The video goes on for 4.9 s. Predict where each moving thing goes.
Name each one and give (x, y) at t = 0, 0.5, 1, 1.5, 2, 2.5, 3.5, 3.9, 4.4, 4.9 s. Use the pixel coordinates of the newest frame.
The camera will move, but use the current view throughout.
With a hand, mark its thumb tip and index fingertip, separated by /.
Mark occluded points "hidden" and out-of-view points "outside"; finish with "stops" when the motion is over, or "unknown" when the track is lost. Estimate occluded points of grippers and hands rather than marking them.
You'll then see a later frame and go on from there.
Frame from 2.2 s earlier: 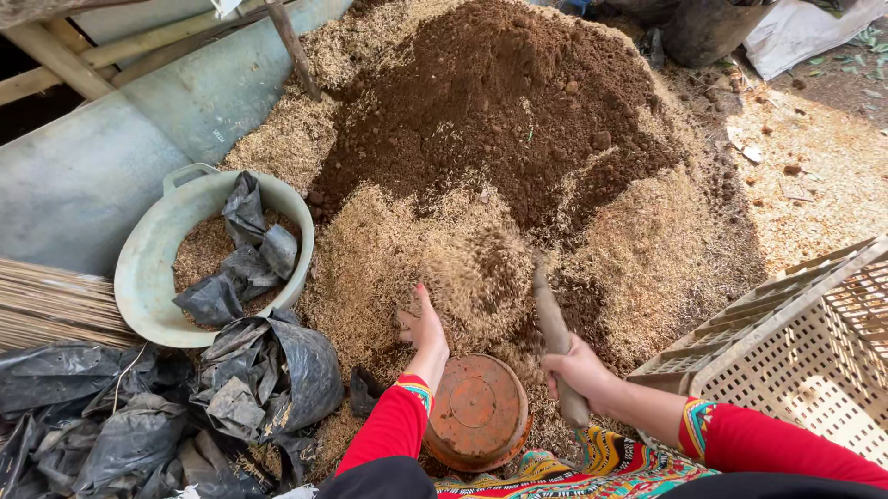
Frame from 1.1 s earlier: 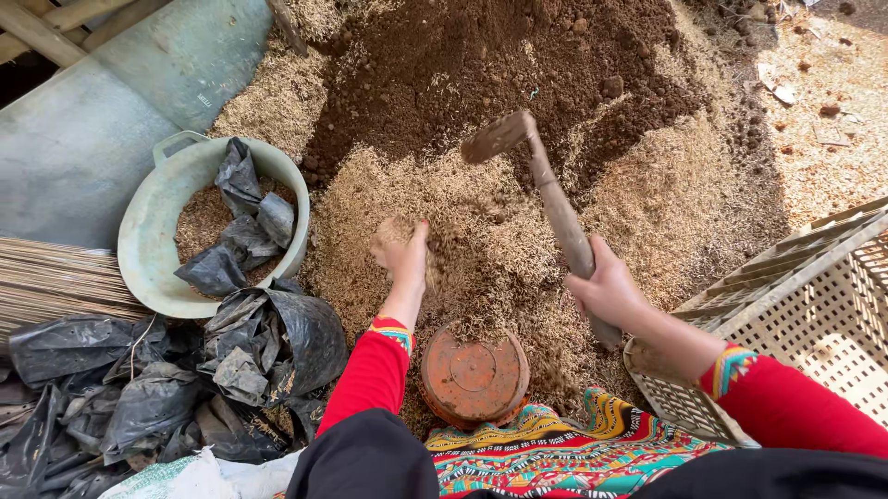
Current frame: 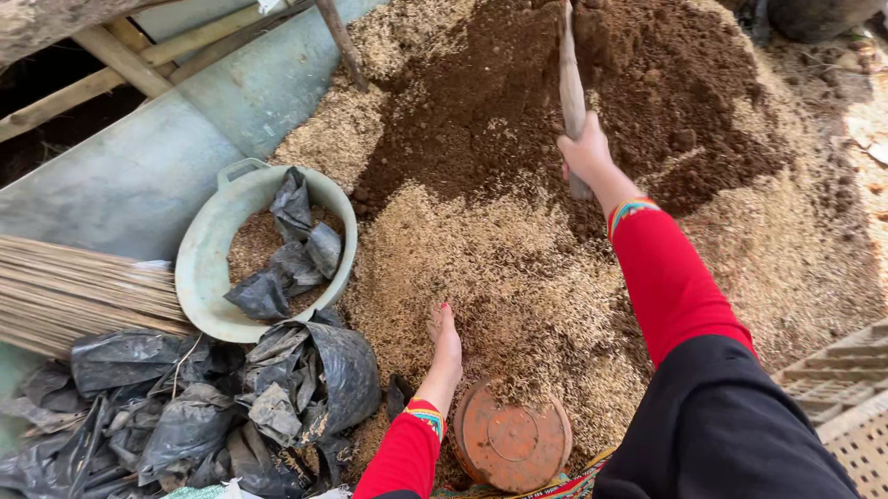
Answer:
small hand hoe with wooden handle: (572, 86) (607, 248) (591, 292) (604, 322) (637, 335) (619, 361) (588, 338) (608, 342) (548, 273) (596, 305)
left hand: (444, 306)/(430, 308) (449, 302)/(430, 299) (461, 292)/(435, 306) (483, 264)/(470, 281) (471, 297)/(441, 321) (504, 273)/(462, 302) (472, 283)/(437, 304) (503, 266)/(465, 274) (420, 270)/(403, 286) (480, 250)/(443, 271)
right hand: (561, 139)/(577, 124) (611, 300)/(613, 284) (581, 349)/(586, 325) (616, 390)/(623, 374) (617, 388)/(629, 372) (612, 408)/(615, 388) (580, 388)/(581, 366) (609, 406)/(610, 378) (551, 325)/(551, 297) (606, 372)/(605, 343)

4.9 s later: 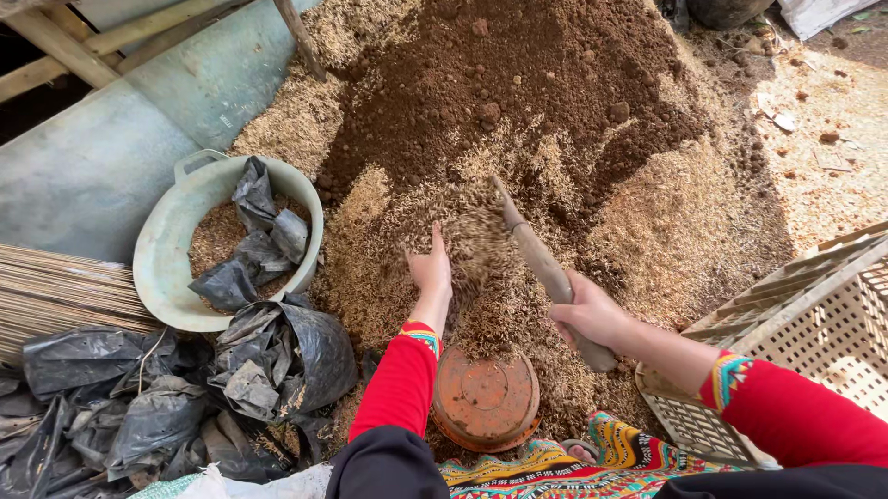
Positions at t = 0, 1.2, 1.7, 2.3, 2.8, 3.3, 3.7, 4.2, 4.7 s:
small hand hoe with wooden handle: (540, 258) (581, 242) (594, 238) (598, 241) (599, 264) (591, 307) (579, 294) (574, 190) (549, 297)
left hand: (436, 225)/(404, 251) (416, 298)/(403, 292) (403, 335)/(389, 331) (463, 254)/(476, 277) (441, 275)/(412, 289) (482, 244)/(431, 263) (477, 215)/(472, 249) (435, 237)/(394, 228) (451, 235)/(424, 271)
right hand: (552, 315)/(550, 291) (591, 303)/(592, 281) (588, 282)/(595, 265) (593, 290)/(602, 272) (589, 318)/(594, 295) (579, 342)/(586, 337) (581, 340)/(583, 323) (562, 255)/(571, 234) (547, 341)/(547, 325)

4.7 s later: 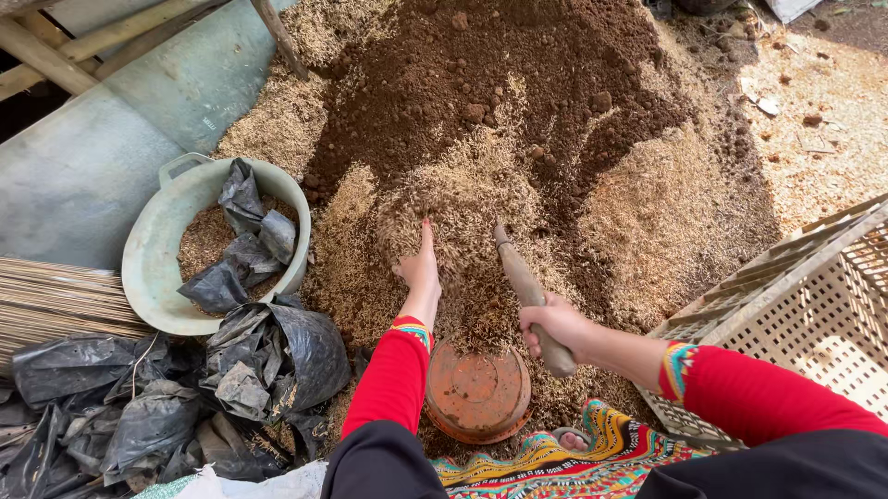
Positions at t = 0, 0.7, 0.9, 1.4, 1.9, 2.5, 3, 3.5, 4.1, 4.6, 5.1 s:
small hand hoe with wooden handle: (522, 280) (652, 133) (610, 187) (556, 281) (564, 265) (683, 338) (620, 358) (595, 338) (602, 255) (589, 344) (494, 209)
small crumpled black plastic bag: (361, 365) (361, 365) (361, 365) (361, 365) (361, 365) (361, 365) (397, 347) (423, 295) hidden hidden hidden
left hand: (426, 222)/(401, 259) (435, 252)/(399, 248) (416, 259)/(389, 271) (455, 236)/(414, 252) (478, 207)/(452, 203) (408, 303)/(378, 319) (429, 275)/(400, 291) (481, 255)/(458, 239) (434, 320)/(437, 278) (394, 348)/(394, 326) (365, 255)/(345, 271)
right hand: (520, 323)/(520, 308) (620, 188)/(635, 176) (584, 227)/(592, 212) (541, 320)/(547, 311) (565, 325)/(564, 299) (677, 374)/(680, 360) (617, 387)/(620, 375) (598, 366)/(595, 350) (623, 333)/(630, 280) (614, 395)/(598, 365) (511, 251)/(512, 228)

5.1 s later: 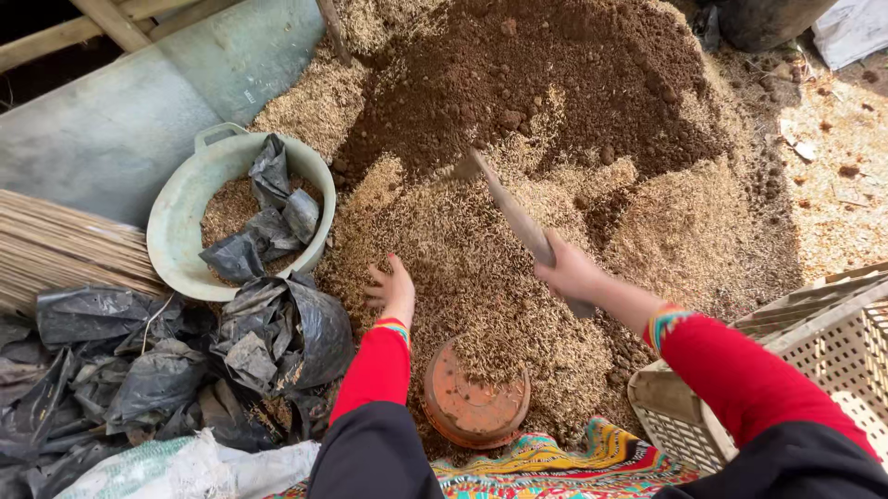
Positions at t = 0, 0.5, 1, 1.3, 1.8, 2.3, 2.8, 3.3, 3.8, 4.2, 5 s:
small hand hoe with wooden handle: (522, 225) (540, 152) (506, 168) (538, 241) (618, 232) (567, 318) (572, 285) (551, 256) (578, 281) (626, 270) (658, 266)
left hand: (389, 253)/(367, 266) (402, 263)/(383, 270) (384, 252)/(367, 256) (416, 216)/(393, 227) (458, 239)/(410, 223) (451, 250)/(412, 274) (473, 207)/(429, 210) (396, 259)/(376, 278) (496, 233)/(454, 211) (549, 393)/(553, 378) (543, 328)/(570, 322)
right hand: (533, 268)/(536, 246) (553, 206)/(556, 173) (509, 198)/(512, 189) (548, 276)/(549, 261) (616, 283)/(636, 266) (553, 355)/(561, 332) (566, 334)/(569, 313) (539, 304)/(548, 279) (584, 339)/(591, 303) (614, 328)/(639, 298) (644, 311)/(656, 304)

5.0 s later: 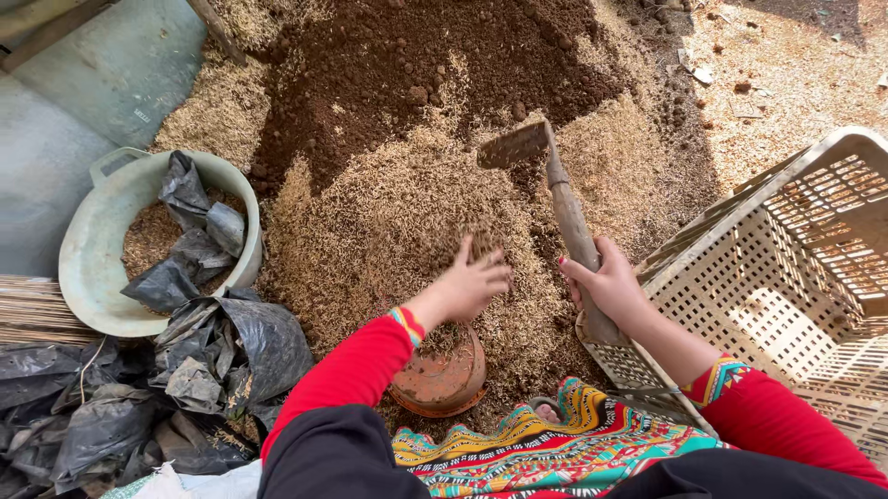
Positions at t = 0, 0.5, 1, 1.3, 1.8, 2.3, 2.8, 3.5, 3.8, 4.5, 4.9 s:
small hand hoe with wooden handle: (569, 218) (597, 263) (651, 437) (551, 319) (580, 277) (483, 77) (489, 196) (541, 223) (542, 223) (545, 222) (548, 217)
left hand: (480, 298)/(506, 287) (436, 302)/(477, 287) (338, 354)/(352, 324) (359, 377)/(363, 361) (340, 355)/(354, 330) (384, 291)/(354, 258) (370, 245)/(360, 221) (434, 287)/(442, 264) (444, 239)/(444, 230) (437, 190)/(428, 194) (428, 203)/(422, 201)
right hand: (562, 264)/(574, 255) (599, 317)/(611, 298) (662, 478)/(661, 427) (623, 398)/(606, 403) (629, 341)/(645, 314) (480, 120)/(489, 118) (505, 242)/(516, 236) (555, 265)/(560, 263) (552, 262)/(557, 262) (557, 259)/(557, 257) (560, 261)/(562, 250)

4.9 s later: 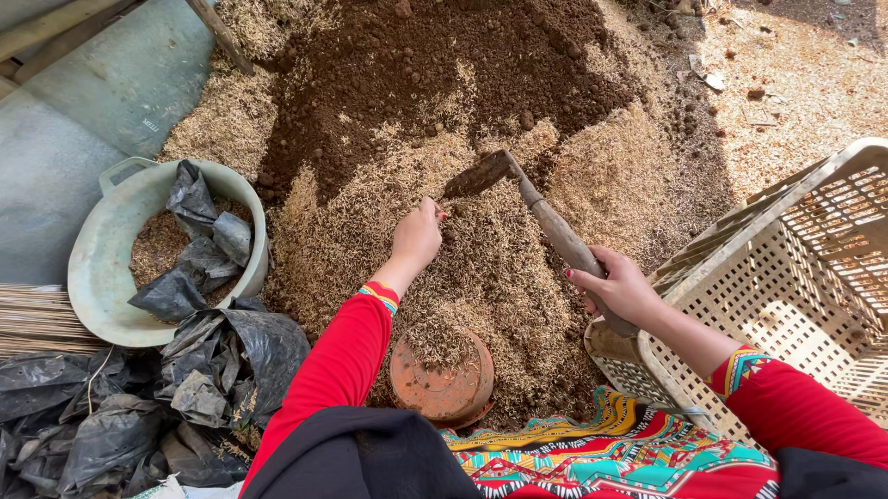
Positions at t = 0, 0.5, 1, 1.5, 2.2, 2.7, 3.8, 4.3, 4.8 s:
small hand hoe with wooden handle: (559, 231) (563, 233) (562, 228) (564, 229) (555, 238) (654, 232) (642, 269) (604, 295) (604, 295)
left hand: (439, 215)/(432, 212) (445, 201)/(437, 204) (446, 211)/(431, 223) (437, 212)/(438, 209) (455, 237)/(448, 210) (371, 283)/(378, 278) (352, 355)/(372, 342) (276, 491)/(308, 477) (260, 442)/(267, 438)
right hand: (571, 276)/(573, 264) (572, 273)/(575, 263) (571, 270)/(575, 260) (570, 271)/(573, 262) (572, 286)/(583, 252) (628, 257)/(628, 257) (575, 308)/(584, 285) (688, 417)/(652, 410) (615, 334)/(625, 332)

